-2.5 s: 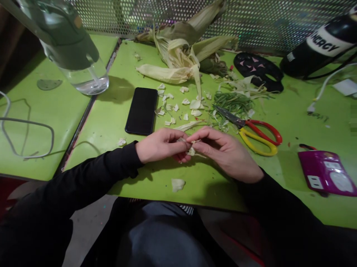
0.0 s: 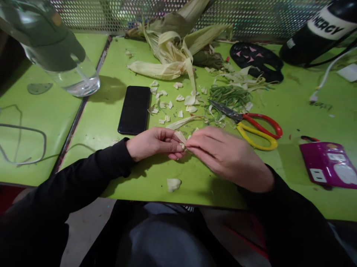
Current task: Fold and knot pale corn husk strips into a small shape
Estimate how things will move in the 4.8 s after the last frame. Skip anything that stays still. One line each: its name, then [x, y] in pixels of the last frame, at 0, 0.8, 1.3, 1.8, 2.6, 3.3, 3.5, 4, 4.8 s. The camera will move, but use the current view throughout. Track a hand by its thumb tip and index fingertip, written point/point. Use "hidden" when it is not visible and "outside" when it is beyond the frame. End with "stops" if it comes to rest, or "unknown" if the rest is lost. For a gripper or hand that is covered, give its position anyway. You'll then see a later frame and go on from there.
knotted pale corn husk strips: [182, 142] [184, 143] [185, 139] [184, 135] [188, 137] [186, 134] [187, 136] stops
left hand: [189, 152]/[187, 148] [187, 148]/[189, 147] [188, 145]/[191, 144] [182, 136]/[184, 129] [187, 139]/[184, 133] [185, 134]/[183, 129] [189, 138]/[183, 132] [186, 137]/[183, 135] [184, 136]/[179, 134]
right hand: [191, 146]/[186, 147] [188, 146]/[185, 147] [190, 139]/[191, 144] [192, 138]/[186, 138] [190, 136]/[191, 138] [191, 136]/[185, 132] [190, 137]/[185, 137] [188, 138]/[186, 137] [184, 142]/[181, 134]

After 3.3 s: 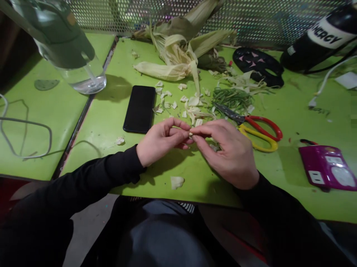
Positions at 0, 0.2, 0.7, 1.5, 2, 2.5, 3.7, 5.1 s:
left hand: [191, 133]/[189, 129] [194, 137]/[188, 131] [191, 136]/[189, 135] [189, 135]/[185, 133] [191, 137]/[189, 133] [194, 136]/[188, 131] [191, 143]/[188, 136] [203, 148]/[192, 144]
right hand: [196, 135]/[192, 132] [195, 137]/[191, 136] [193, 137]/[192, 137] [189, 141]/[187, 133] [197, 136]/[197, 135] [196, 136]/[195, 135] [194, 141]/[189, 136] [200, 133]/[200, 136]

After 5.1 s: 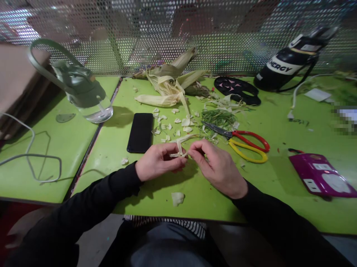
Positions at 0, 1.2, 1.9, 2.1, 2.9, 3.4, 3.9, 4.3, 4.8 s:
knotted pale corn husk strips: [181, 153] [181, 148] [187, 157] [188, 165] [182, 158] [179, 148] [183, 156] [182, 151] [184, 154]
left hand: [192, 163]/[185, 160] [186, 152]/[181, 147] [191, 163]/[191, 168] [192, 167]/[189, 174] [185, 158]/[185, 159] [182, 152]/[182, 148] [189, 164]/[185, 159] [187, 159]/[184, 154] [185, 152]/[184, 157]
right hand: [189, 150]/[190, 153] [188, 159]/[195, 169] [185, 152]/[189, 155] [184, 153]/[187, 156] [186, 149]/[192, 156] [183, 154]/[188, 160] [190, 157]/[204, 170] [188, 153]/[195, 162] [184, 152]/[184, 151]

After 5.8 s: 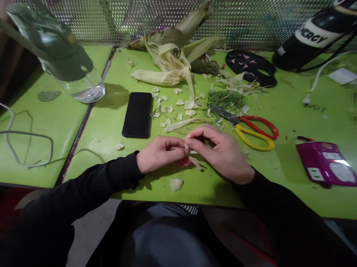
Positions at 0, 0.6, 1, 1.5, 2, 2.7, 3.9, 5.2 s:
knotted pale corn husk strips: [189, 153] [185, 134] [183, 133] [184, 134] [185, 138] [184, 134] [181, 131] [181, 120]
left hand: [191, 152]/[191, 155] [185, 136]/[190, 129] [186, 137]/[185, 131] [188, 137]/[184, 136] [182, 144]/[184, 140] [188, 139]/[190, 138] [181, 131]/[184, 128] [177, 127]/[188, 118]
right hand: [185, 140]/[186, 142] [198, 125]/[201, 129] [186, 139]/[186, 139] [188, 139]/[192, 138] [188, 145]/[188, 149] [193, 136]/[192, 129] [193, 125]/[183, 124] [203, 113]/[190, 115]

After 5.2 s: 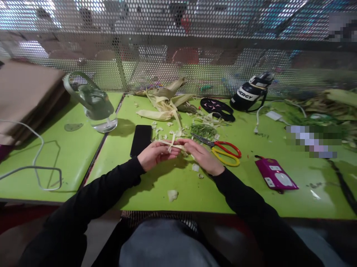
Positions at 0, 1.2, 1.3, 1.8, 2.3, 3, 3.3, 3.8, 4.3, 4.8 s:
left hand: [170, 150]/[177, 144] [173, 151]/[175, 152] [174, 151]/[175, 154] [177, 148]/[174, 153] [173, 150]/[174, 149] [171, 151]/[172, 148] [174, 146]/[173, 146] [166, 145]/[168, 139] [165, 145]/[168, 143] [166, 146]/[169, 146]
right hand: [185, 141]/[178, 141] [175, 151]/[172, 147] [176, 150]/[174, 148] [178, 151]/[174, 143] [179, 148]/[177, 147] [183, 145]/[181, 142] [179, 149]/[176, 145] [205, 126]/[204, 128] [199, 116]/[201, 112] [198, 126]/[204, 126]

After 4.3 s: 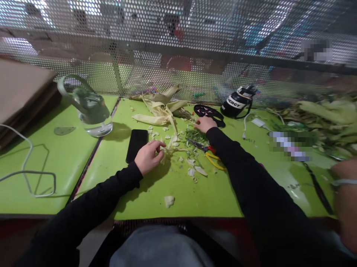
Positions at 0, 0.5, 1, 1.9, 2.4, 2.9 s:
bunch of pale corn husk leaves: [161, 112] [161, 112] [161, 112] [161, 112] [161, 114] [170, 117]
right hand: [193, 121]/[195, 117] [192, 131]/[198, 131] [200, 121]/[200, 121] [189, 132]/[190, 132] [171, 132]/[172, 134] [175, 124]/[176, 124]

